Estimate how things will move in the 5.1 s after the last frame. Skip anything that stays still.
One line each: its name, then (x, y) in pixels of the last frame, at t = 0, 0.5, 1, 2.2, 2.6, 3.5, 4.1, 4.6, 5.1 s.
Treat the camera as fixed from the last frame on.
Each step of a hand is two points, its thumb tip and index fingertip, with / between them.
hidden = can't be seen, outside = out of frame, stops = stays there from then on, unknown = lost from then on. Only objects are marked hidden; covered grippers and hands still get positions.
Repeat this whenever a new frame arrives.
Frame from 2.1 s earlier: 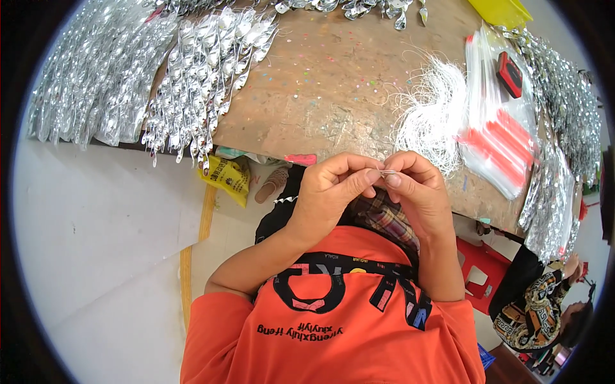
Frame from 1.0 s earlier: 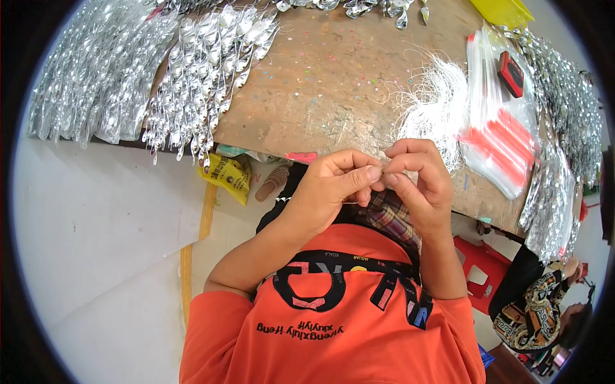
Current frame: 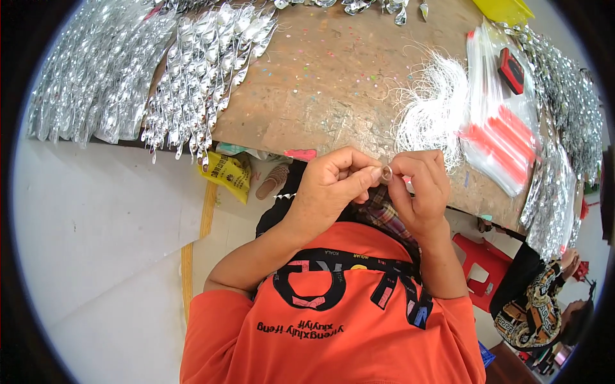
silver twisted spiral rod: (289, 196) (283, 197) (288, 196) (191, 107) (195, 105) hidden hidden hidden hidden
thin white string: hidden hidden hidden hidden hidden (416, 50) (412, 66) (439, 148) (451, 155)
left hand: (374, 172)/(378, 172) (374, 174)/(375, 171) (376, 179)/(377, 176) (183, 49)/(178, 43) (189, 56)/(184, 45) (227, 113)/(228, 95) (288, 78)/(293, 61) (278, 5)/(277, 5) outside
right hand: (397, 170)/(398, 168) (393, 171)/(390, 153) (394, 169)/(396, 167) (448, 144)/(449, 132) (446, 132)/(445, 121) (421, 43)/(419, 40) (420, 52)/(418, 57) (449, 145)/(447, 145) (458, 154)/(454, 155)

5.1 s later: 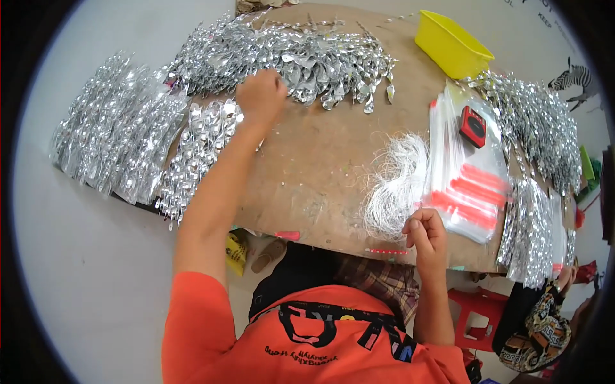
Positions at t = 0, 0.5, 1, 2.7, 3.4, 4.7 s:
silver twisted spiral rod: (274, 96) (239, 202) (341, 217) (336, 243) (337, 243) (354, 241)
thin white string: (408, 223) (390, 222) (384, 224) (377, 228) stops
left hand: (277, 84)/(274, 82) (208, 117)/(215, 121) (338, 232)/(342, 200) (340, 247)/(348, 228) (342, 249)/(350, 228) (373, 241)/(375, 226)
right hand: (414, 221)/(411, 222) (398, 222)/(398, 219) (393, 222)/(398, 211) (385, 230)/(387, 216) (383, 229)/(384, 214) (383, 230)/(382, 228)

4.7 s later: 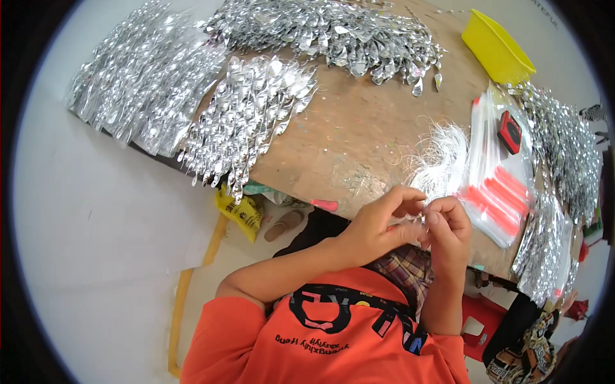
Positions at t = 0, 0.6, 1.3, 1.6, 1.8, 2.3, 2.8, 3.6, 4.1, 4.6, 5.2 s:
silver twisted spiral rod: (399, 221) (318, 218) (325, 226) (325, 235) (343, 247) (321, 231) (326, 230) (324, 229) (324, 230) (324, 228) (316, 232)
thin white string: (424, 211) (416, 206) (396, 211) (393, 217) (390, 232) (403, 218) (401, 218) (404, 213) (402, 213) (396, 211) (402, 221)
left hand: (418, 223)/(421, 208) (381, 221)/(401, 206) (345, 232)/(361, 212) (344, 241)/(360, 223) (359, 260)/(373, 243) (390, 221)/(391, 218) (392, 223)/(393, 220) (396, 215)/(400, 212) (395, 214)/(395, 215) (389, 215)/(388, 212) (393, 216)/(395, 217)
right hand: (429, 214)/(427, 212) (433, 201)/(429, 203) (437, 194)/(433, 196) (435, 197)/(431, 198) (422, 206)/(418, 207) (420, 211)/(421, 202) (410, 219)/(411, 213) (410, 217)/(411, 215) (411, 217)/(411, 213) (404, 214)/(405, 209) (407, 219)/(406, 211)

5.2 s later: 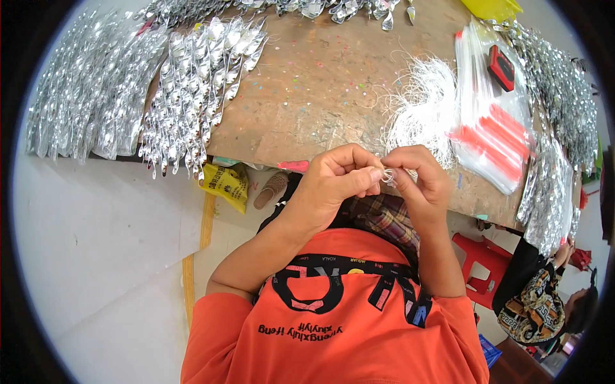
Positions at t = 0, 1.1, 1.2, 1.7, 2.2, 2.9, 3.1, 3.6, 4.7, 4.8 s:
silver twisted spiral rod: (284, 204) (287, 200) (286, 201) (284, 205) (277, 202) (207, 105) (199, 99) hidden hidden hidden
silver twisted spiral rod: hidden hidden hidden hidden hidden hidden hidden hidden (195, 151) (207, 155)
thin white string: (387, 176) (390, 166) (389, 168) (386, 171) (382, 163) hidden hidden hidden hidden hidden
left hand: (375, 171)/(378, 171) (372, 176)/(376, 167) (373, 177)/(377, 167) (372, 172)/(375, 167) (362, 179)/(367, 172) (215, 52)/(213, 52) (201, 32)/(193, 32) (302, 21)/(289, 14) (103, 72)/(134, 57) (132, 79)/(162, 67)
right hand: (393, 172)/(391, 163) (406, 165)/(404, 160) (402, 167)/(401, 161) (386, 179)/(384, 162) (398, 147)/(396, 149) (431, 142)/(429, 130) (417, 145)/(416, 135) (410, 152)/(409, 143) (385, 110)/(383, 107) (383, 110)/(381, 107)

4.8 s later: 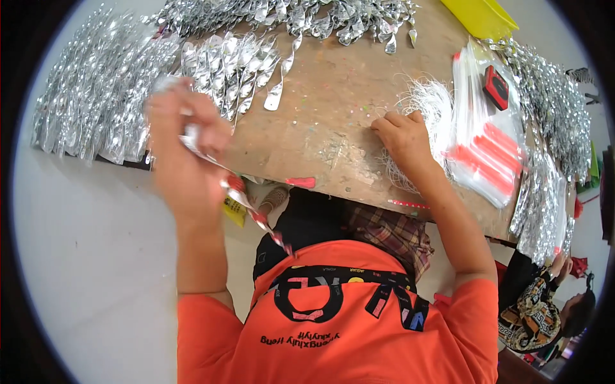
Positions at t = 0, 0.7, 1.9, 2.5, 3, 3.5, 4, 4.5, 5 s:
silver twisted spiral rod: (223, 175) (328, 165) (348, 195) (354, 195) (370, 195) (315, 194) (315, 191) (307, 188) (317, 211)
thin white string: hidden (399, 159) (379, 175) (371, 181) (383, 178) (383, 174) (376, 166) (369, 170) (374, 188)
left hand: (151, 96)/(180, 86) (335, 168)/(343, 162) (366, 201)/(371, 172) (363, 176)/(365, 178) (379, 174)/(379, 171) (350, 189)/(361, 176) (339, 192)/(347, 176) (326, 187)/(333, 172) (365, 208)/(370, 194)
right hand: (381, 131)/(379, 128) (410, 156)/(409, 153) (394, 177)/(389, 168) (386, 185)/(380, 179) (387, 182)/(382, 183) (415, 155)/(411, 158) (413, 151)/(407, 152) (406, 157)/(401, 160) (396, 169)/(392, 170)

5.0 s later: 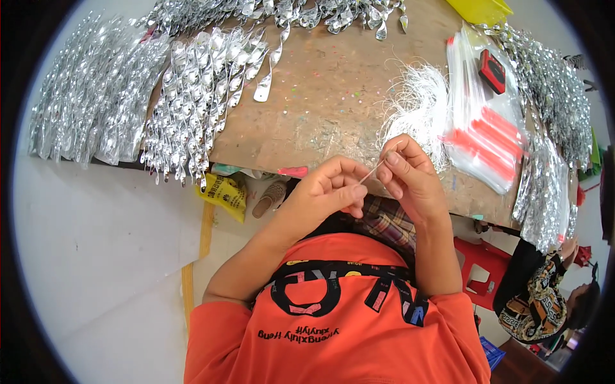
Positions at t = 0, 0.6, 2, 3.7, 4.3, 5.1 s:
silver twisted spiral rod: (312, 197) (281, 207) (285, 203) hidden hidden (297, 166)
left hand: (361, 192)/(367, 179) (352, 174)/(352, 175) (357, 178)/(359, 175) (358, 176)/(361, 170) (359, 176)/(361, 174) (318, 161)/(320, 159)
right hand: (393, 152)/(389, 154) (393, 169)/(392, 157) (374, 177)/(376, 165) (386, 167)/(386, 163) (370, 179)/(365, 162) (455, 130)/(450, 124)

